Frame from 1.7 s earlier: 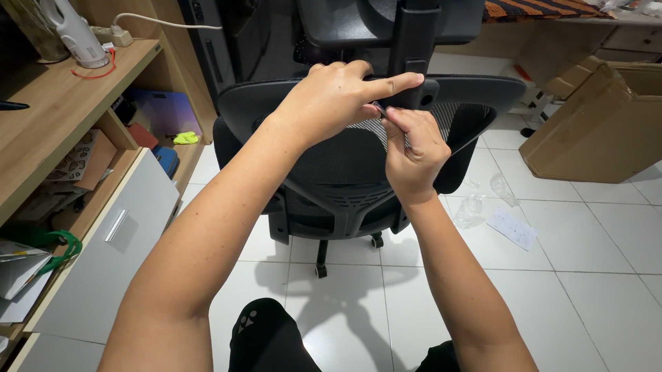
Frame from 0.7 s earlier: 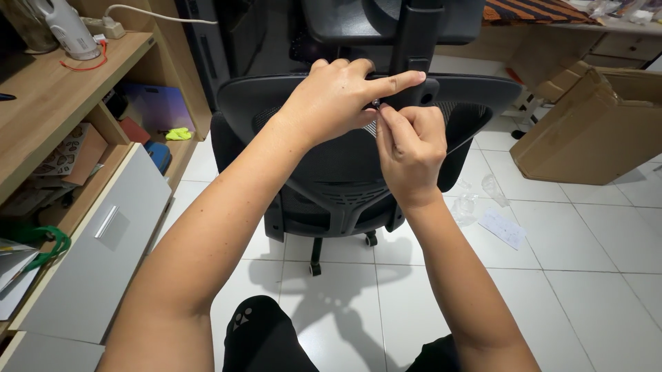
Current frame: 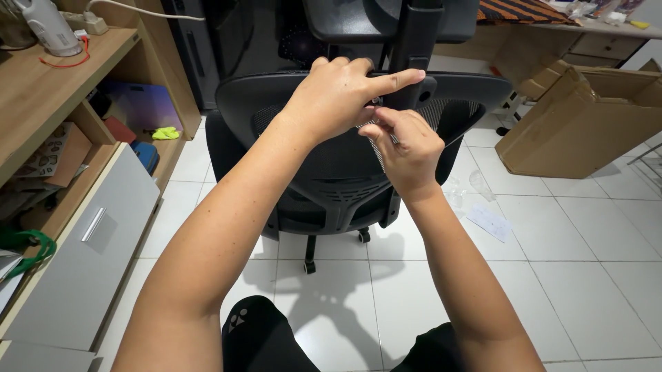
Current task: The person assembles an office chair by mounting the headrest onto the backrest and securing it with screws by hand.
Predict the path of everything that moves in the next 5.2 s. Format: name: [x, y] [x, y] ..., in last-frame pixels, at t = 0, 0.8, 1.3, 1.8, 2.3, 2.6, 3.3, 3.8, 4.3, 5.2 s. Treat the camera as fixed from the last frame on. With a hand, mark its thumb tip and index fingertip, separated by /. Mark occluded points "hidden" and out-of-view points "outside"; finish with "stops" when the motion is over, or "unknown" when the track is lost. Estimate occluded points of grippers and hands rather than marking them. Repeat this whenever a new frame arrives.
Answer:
silver hex key: [376, 115] [380, 107] [378, 103] [379, 103] [380, 103] [380, 106] [383, 104] [381, 108] [384, 100] [384, 102]
black office chair: [342, 163] [339, 165] [342, 163] [355, 161] [358, 167] [354, 167] stops
right hand: [358, 125]/[375, 111] [377, 116]/[388, 116] [376, 103]/[386, 108] [388, 107]/[397, 101] [384, 105]/[385, 106] [373, 119]/[382, 105] [384, 106]/[398, 104] [374, 118]/[382, 106] [389, 102]/[393, 103] [376, 115]/[389, 112]

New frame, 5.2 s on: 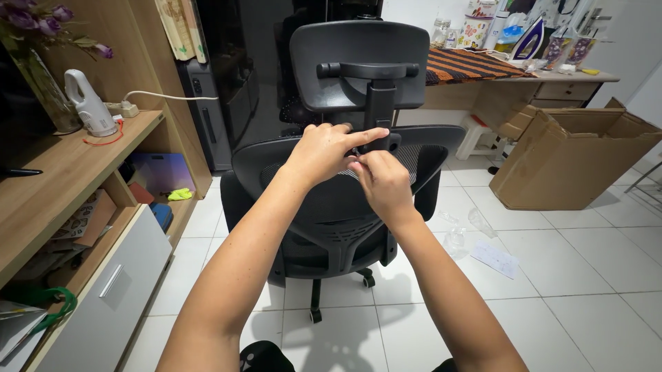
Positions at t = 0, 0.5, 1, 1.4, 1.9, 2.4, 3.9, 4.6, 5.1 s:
silver hex key: [357, 154] [355, 159] [352, 160] [353, 160] [355, 162] [353, 155] hidden [363, 166] [366, 173]
black office chair: [337, 203] [335, 207] [335, 207] [333, 208] [332, 212] [325, 206] [333, 211] [334, 218] [334, 218]
left hand: [359, 165]/[386, 129] [356, 167]/[383, 133] [355, 167]/[383, 133] [354, 165]/[381, 134] [353, 165]/[381, 138] [347, 158]/[375, 132] [357, 160]/[385, 136] [362, 167]/[389, 142] [366, 174]/[391, 144]
right hand: [351, 164]/[361, 161] [354, 163]/[361, 152] [352, 172]/[356, 163] [359, 158]/[363, 156] [356, 162]/[355, 181] [351, 172]/[353, 162] [357, 160]/[365, 166] [361, 166]/[361, 182] [361, 181]/[370, 175]

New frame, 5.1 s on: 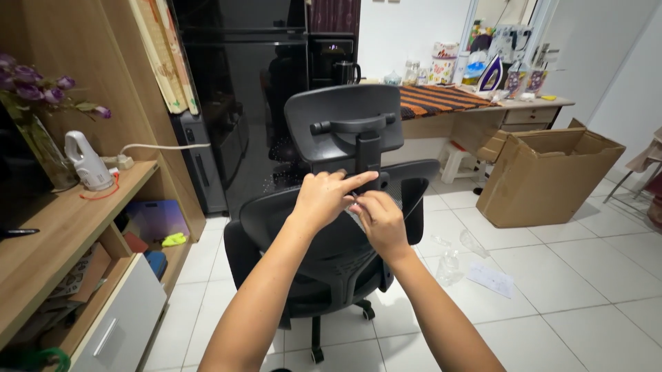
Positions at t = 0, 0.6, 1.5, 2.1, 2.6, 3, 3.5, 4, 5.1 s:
left hand: [355, 199]/[375, 170] [359, 199]/[378, 171] [355, 199]/[376, 172] [351, 200]/[379, 176] [353, 200]/[377, 175] [351, 195]/[374, 171] [351, 197]/[372, 173] [350, 198]/[346, 175] [350, 198]/[349, 179]
right hand: [352, 206]/[359, 200] [360, 198]/[370, 205] [367, 189]/[368, 206] [358, 197]/[351, 211] [351, 204]/[363, 207] [351, 198]/[364, 193] [355, 190]/[356, 206] [353, 195]/[364, 195] [349, 198]/[364, 206]

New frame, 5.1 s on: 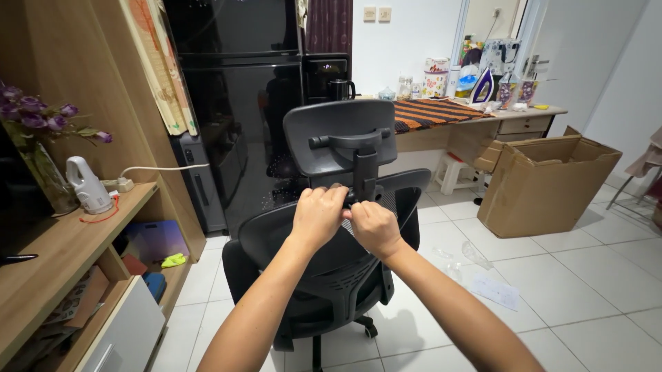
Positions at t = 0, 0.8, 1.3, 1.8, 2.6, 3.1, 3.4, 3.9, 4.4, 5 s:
silver hex key: [348, 209] [394, 270] [416, 324] [421, 346] [395, 313] [399, 337] [401, 353] [407, 327] [416, 280] [416, 254]
small metal screw: hidden hidden hidden [409, 293] hidden hidden [417, 330] [418, 311] [420, 269] [422, 242]
black office chair: [330, 259] [355, 246] [379, 215] stops
left hand: [346, 210]/[344, 191] [372, 223]/[372, 195] [399, 307]/[398, 299] [380, 350]/[379, 346] [387, 367]/[378, 348] [391, 371]/[388, 348] [392, 360]/[395, 354] [379, 329]/[380, 331] [405, 272]/[405, 270] [399, 242]/[400, 239]
right hand: [344, 210]/[359, 217] [399, 267]/[401, 271] [424, 319]/[425, 324] [423, 339]/[427, 344] [396, 313]/[399, 311] [404, 347]/[403, 349] [404, 356]/[400, 357] [395, 326]/[392, 326] [425, 282]/[424, 278] [419, 257]/[425, 254]

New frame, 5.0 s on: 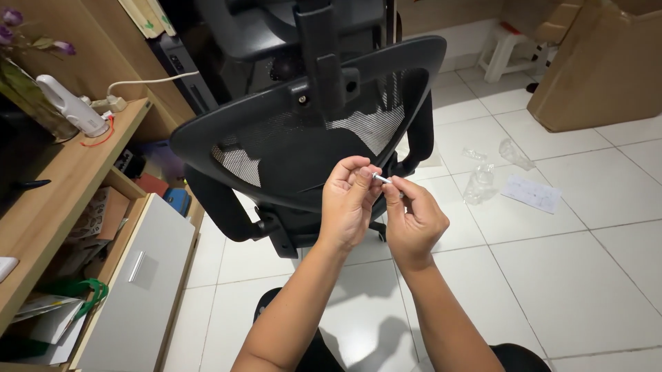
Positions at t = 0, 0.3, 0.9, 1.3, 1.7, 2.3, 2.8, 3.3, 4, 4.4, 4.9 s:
silver hex key: [384, 180] [369, 177] [340, 143] [330, 80] [326, 85] [326, 82] [324, 82] [322, 81] [318, 88] stops
small metal screw: [374, 176] [364, 170] [335, 130] [325, 56] [323, 64] [327, 64] [326, 63] [317, 64] [301, 75] stops
black office chair: [313, 157] [313, 157] [313, 157] [313, 157] [310, 111] [314, 108] [311, 108] [292, 115] [269, 130] [264, 130] [259, 141]
left hand: [364, 167]/[367, 162] [358, 167]/[356, 159] [332, 134]/[325, 124] [302, 91]/[272, 63] [316, 100]/[277, 67] [318, 104]/[281, 76] [319, 105]/[284, 78] [313, 105]/[283, 74] [311, 109]/[279, 78] [310, 106]/[277, 75] [311, 104]/[275, 73]
right hand: [387, 183]/[395, 178] [374, 184]/[377, 178] [343, 145]/[340, 129] [335, 86]/[333, 70] [328, 86]/[327, 73] [328, 84]/[327, 74] [325, 85]/[327, 76] [323, 84]/[327, 80] [311, 103]/[319, 90] [320, 84]/[323, 83] [319, 90]/[328, 88]

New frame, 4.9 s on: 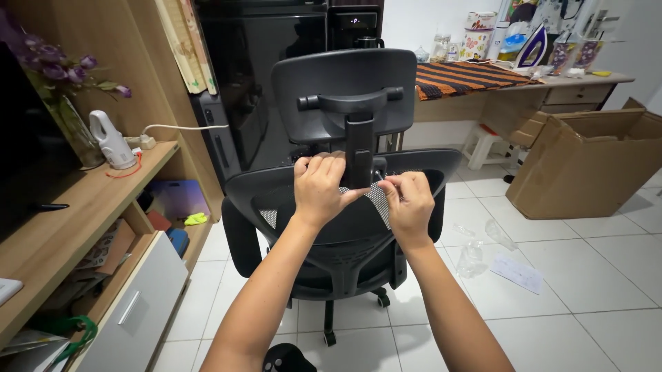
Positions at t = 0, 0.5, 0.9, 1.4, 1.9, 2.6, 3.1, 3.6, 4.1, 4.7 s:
silver hex key: [382, 178] [378, 178] [373, 160] [378, 159] [380, 163] [382, 168] [381, 170] [381, 171] [382, 172] [376, 178]
small metal screw: [378, 173] [377, 170] [372, 155] [376, 156] [376, 155] [380, 164] hidden hidden hidden hidden
left hand: [368, 189]/[344, 157] [366, 185]/[345, 150] [367, 172]/[342, 142] [366, 178]/[344, 145] [368, 178]/[345, 145] [370, 183]/[347, 150] stops
right hand: [381, 180]/[389, 178] [380, 167]/[378, 169] [370, 167]/[375, 158] [382, 151]/[383, 154] [380, 159]/[384, 171] [376, 176]/[385, 171] [384, 167]/[393, 175] [385, 166]/[385, 164] stops

